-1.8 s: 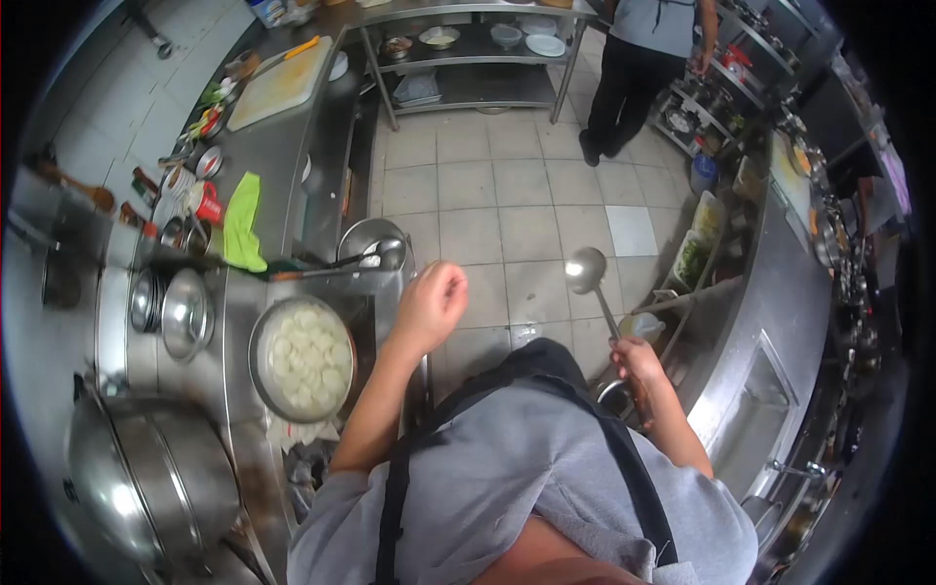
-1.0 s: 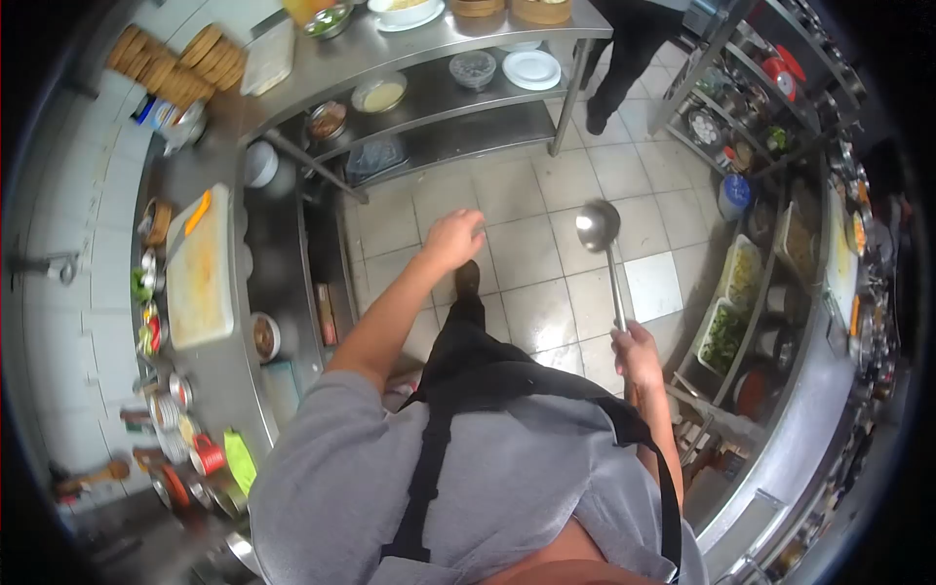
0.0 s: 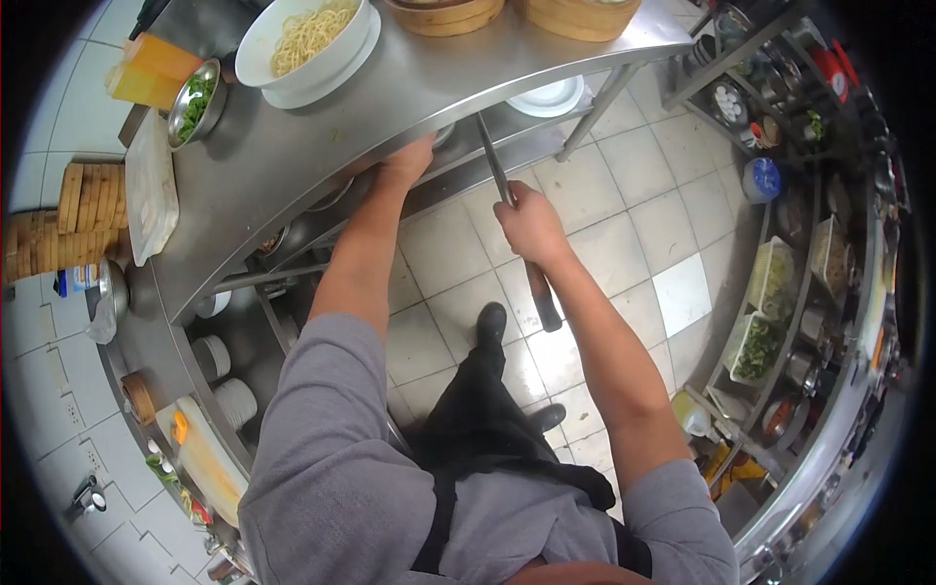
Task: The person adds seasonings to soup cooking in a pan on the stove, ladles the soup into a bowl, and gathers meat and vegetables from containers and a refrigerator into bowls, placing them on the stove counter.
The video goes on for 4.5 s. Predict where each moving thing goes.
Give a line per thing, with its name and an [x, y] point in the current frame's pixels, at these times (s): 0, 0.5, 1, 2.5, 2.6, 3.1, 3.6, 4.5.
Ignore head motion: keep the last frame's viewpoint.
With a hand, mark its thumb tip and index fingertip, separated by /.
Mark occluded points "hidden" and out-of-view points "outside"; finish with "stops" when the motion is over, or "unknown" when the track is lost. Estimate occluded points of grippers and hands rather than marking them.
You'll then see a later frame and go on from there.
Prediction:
long steel ladle with wooden grip: [506, 193] [512, 217] [459, 214] [594, 261] [604, 274] [630, 329] [661, 374] outside
left hand: [425, 142]/[426, 121] [391, 123]/[375, 99] [360, 144]/[343, 117] [420, 158]/[417, 148] [422, 158]/[416, 147] [448, 157]/[419, 113] [446, 165]/[429, 121] [658, 540]/[670, 528]
right hand: [502, 205]/[506, 196] [510, 237]/[511, 230] [458, 228]/[464, 221] [606, 295]/[585, 283] [614, 309]/[595, 296] [634, 368]/[618, 351] [656, 414]/[645, 394] outside

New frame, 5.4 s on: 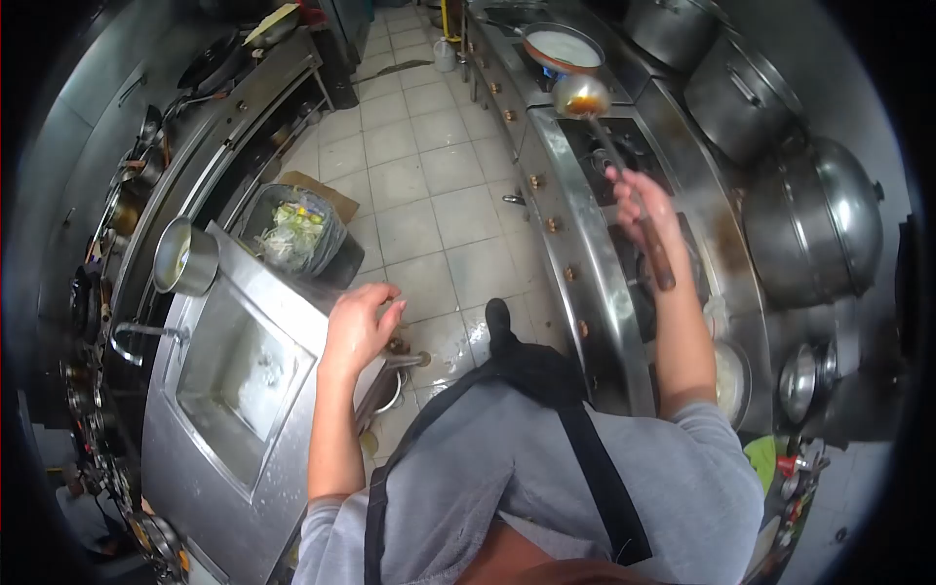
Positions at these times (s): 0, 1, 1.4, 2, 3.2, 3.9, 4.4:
long steel ladle with wooden grip: [617, 168] [567, 56] [581, 61] [557, 45] [539, 36] stops
left hand: [398, 303]/[393, 296] [392, 106]/[389, 105] [441, 66]/[436, 66] [500, 99]/[497, 104] [499, 92]/[495, 98] stops
right hand: [627, 172]/[613, 174] [560, 61]/[562, 68] [563, 71]/[578, 71] [540, 50]/[546, 55] [517, 41]/[526, 46] stops

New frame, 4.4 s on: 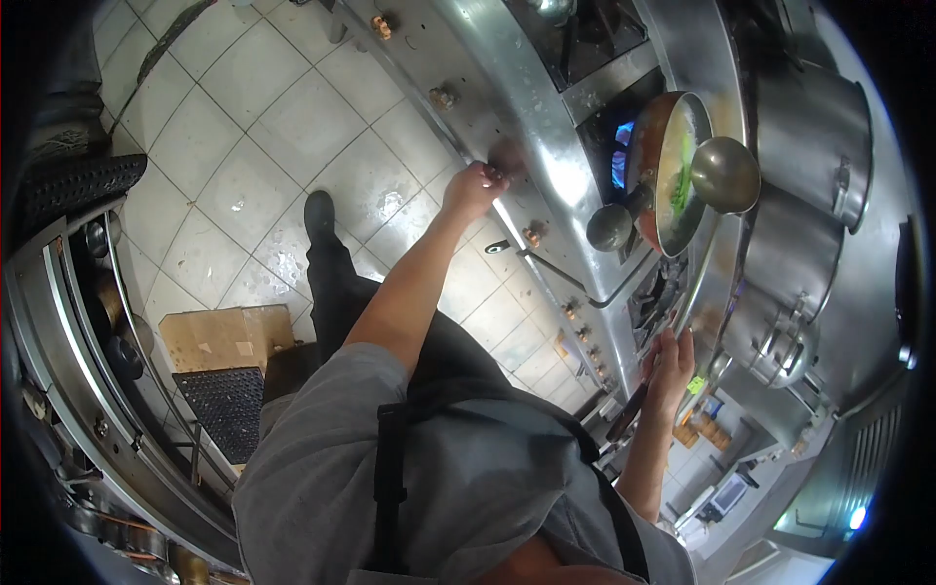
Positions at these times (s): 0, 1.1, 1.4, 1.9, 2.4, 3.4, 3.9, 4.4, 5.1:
long steel ladle with wooden grip: [692, 287] [692, 281] [694, 276] [771, 267] hidden hidden hidden hidden hidden
left hand: [508, 185]/[490, 180] [507, 184]/[489, 178] [507, 185]/[490, 184] [478, 201]/[465, 156] unknown
right hand: [669, 331]/[670, 316] [668, 325]/[669, 311] [668, 325]/[668, 310] [734, 297]/[732, 271] unknown

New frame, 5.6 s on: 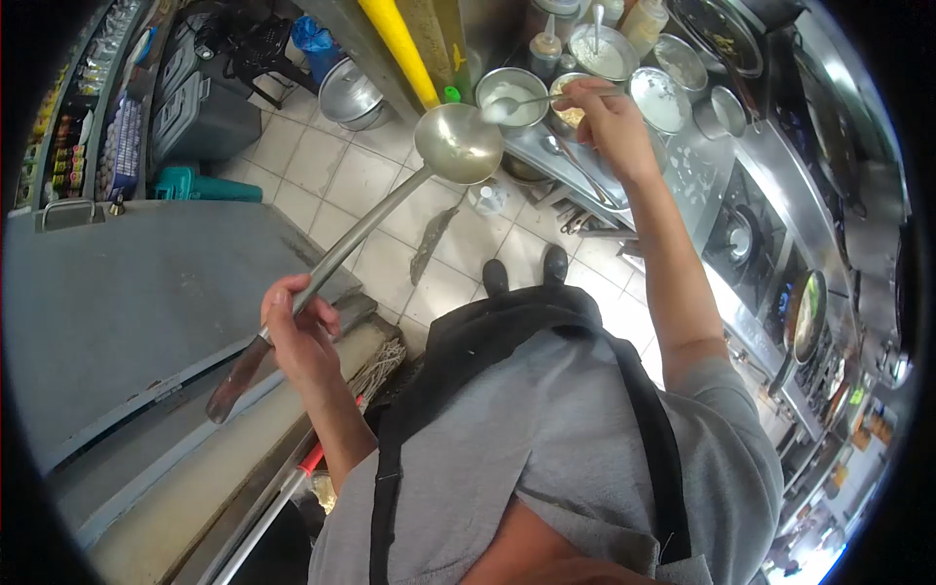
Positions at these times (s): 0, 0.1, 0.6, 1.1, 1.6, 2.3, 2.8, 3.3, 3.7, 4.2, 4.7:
long steel ladle with wooden grip: [339, 252] [349, 245] [358, 234] [368, 225] [411, 206] [418, 210] [407, 222] [366, 267] [385, 269] [397, 250] [397, 245]
small metal seasoning spoon: [544, 98] [580, 82] [611, 104] [625, 99] [680, 153] [672, 164] [620, 146] [539, 84] [693, 137] [677, 158] [561, 95]
left hand: [273, 293]/[300, 278] [276, 285]/[301, 270] [276, 279]/[304, 264] [288, 269]/[317, 254] [310, 251]/[344, 238] [315, 255]/[352, 241] [325, 257]/[358, 246] [284, 314]/[311, 304] [293, 318]/[323, 307] [303, 289]/[337, 279] [306, 281]/[335, 274]
right hand: [577, 90]/[563, 91] [608, 81]/[597, 81] [620, 101]/[614, 107] [656, 102]/[646, 100] [693, 152]/[688, 154] [692, 170]/[684, 166] [620, 154]/[617, 146] [536, 77]/[540, 81] [705, 132]/[696, 130] [687, 158]/[679, 156] [554, 90]/[562, 87]

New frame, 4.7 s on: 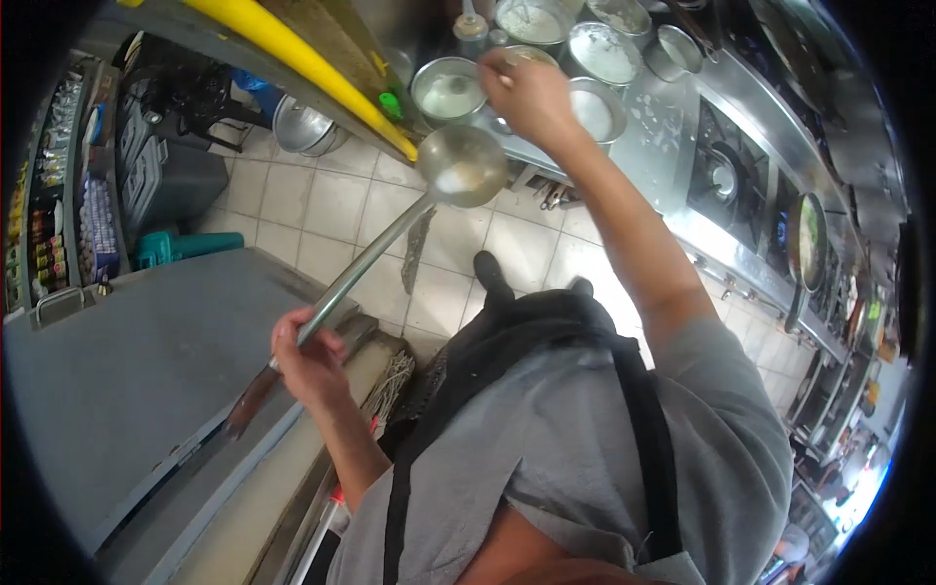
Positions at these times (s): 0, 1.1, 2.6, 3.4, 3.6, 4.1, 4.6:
long steel ladle with wooden grip: [355, 269] [808, 331] [824, 277] [830, 296] [820, 291] [823, 311] [824, 291]
small metal seasoning spoon: [480, 76] [399, 101] stops
left hand: [276, 325]/[302, 312] [757, 374]/[774, 348] [798, 312]/[793, 306] [789, 297]/[786, 284] stops
right hand: [477, 72]/[486, 66] [821, 322]/[817, 318] [821, 301]/[823, 291] [832, 311]/[836, 299] [822, 302]/[827, 288] [830, 315]/[825, 303] [824, 303]/[827, 290]

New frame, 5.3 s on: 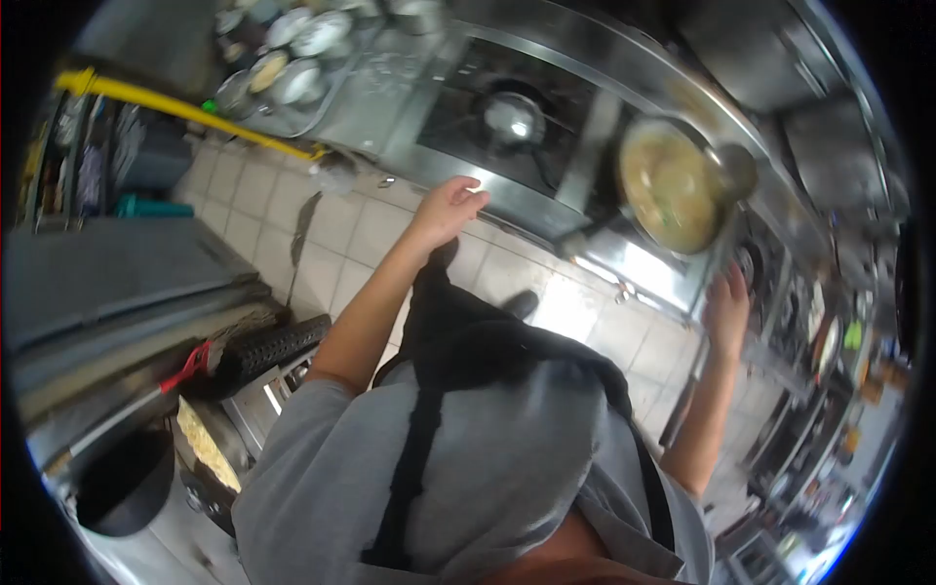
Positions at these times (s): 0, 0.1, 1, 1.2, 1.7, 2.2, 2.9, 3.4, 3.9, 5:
long steel ladle with wooden grip: [722, 271] [724, 266] [571, 147] [484, 129] [472, 123] [472, 123] [472, 123] [472, 123] [452, 100] [416, 100]
small squeeze bottle of brown oil: [234, 91] [234, 91] [220, 34] [203, 30] outside [691, 240] [660, 298] [163, 71] [184, 58] [228, 55]
left hand: [484, 197]/[480, 187] [431, 181]/[427, 172] [249, 50]/[233, 56] [222, 41]/[205, 47] [381, 41]/[368, 31] [424, 150]/[434, 120] [329, 135]/[343, 112] [209, 82]/[220, 62] [210, 59]/[203, 54] [277, 120]/[282, 114]
right hand: [719, 276]/[724, 260] [713, 273]/[725, 256] [535, 134]/[563, 131] [464, 121]/[484, 119] [366, 83]/[380, 30] [679, 264]/[696, 241] [656, 281]/[669, 286] [216, 86]/[214, 55] [382, 84]/[404, 71] [363, 134]/[375, 126]

